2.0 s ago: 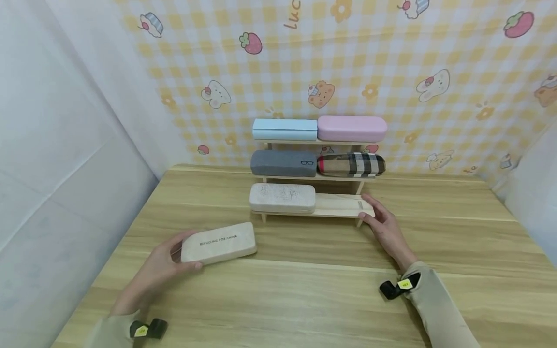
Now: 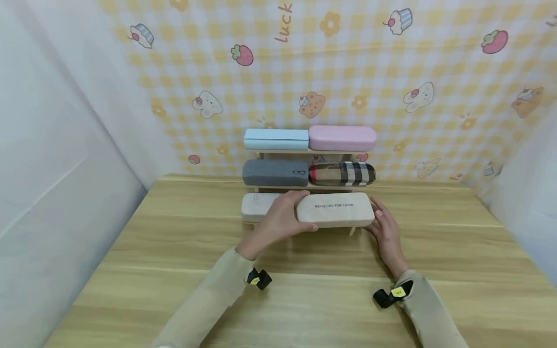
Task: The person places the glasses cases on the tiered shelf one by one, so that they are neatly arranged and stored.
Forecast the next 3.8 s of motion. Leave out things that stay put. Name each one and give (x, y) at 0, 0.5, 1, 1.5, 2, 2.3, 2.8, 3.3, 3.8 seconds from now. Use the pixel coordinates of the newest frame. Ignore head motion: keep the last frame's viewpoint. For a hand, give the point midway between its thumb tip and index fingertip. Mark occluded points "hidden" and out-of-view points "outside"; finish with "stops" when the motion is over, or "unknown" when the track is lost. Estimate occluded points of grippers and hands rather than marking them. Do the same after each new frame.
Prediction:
beige glasses case with printed text: (335, 210) (344, 209) (347, 207) (344, 207) stops
left hand: (312, 211) (323, 209) (325, 205) (323, 205) (322, 206) (321, 207) (323, 210) (324, 211) (296, 208)

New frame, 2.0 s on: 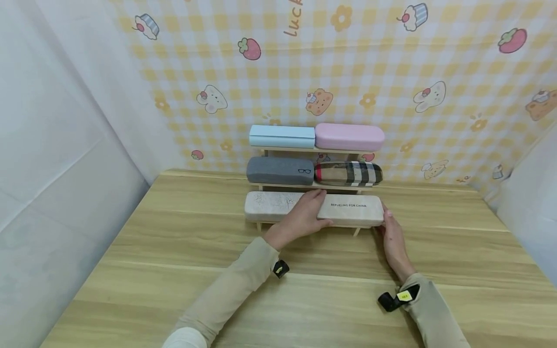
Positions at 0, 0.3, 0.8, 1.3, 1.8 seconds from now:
left hand: (327, 206) (327, 207) (329, 210) (329, 211) (302, 208)

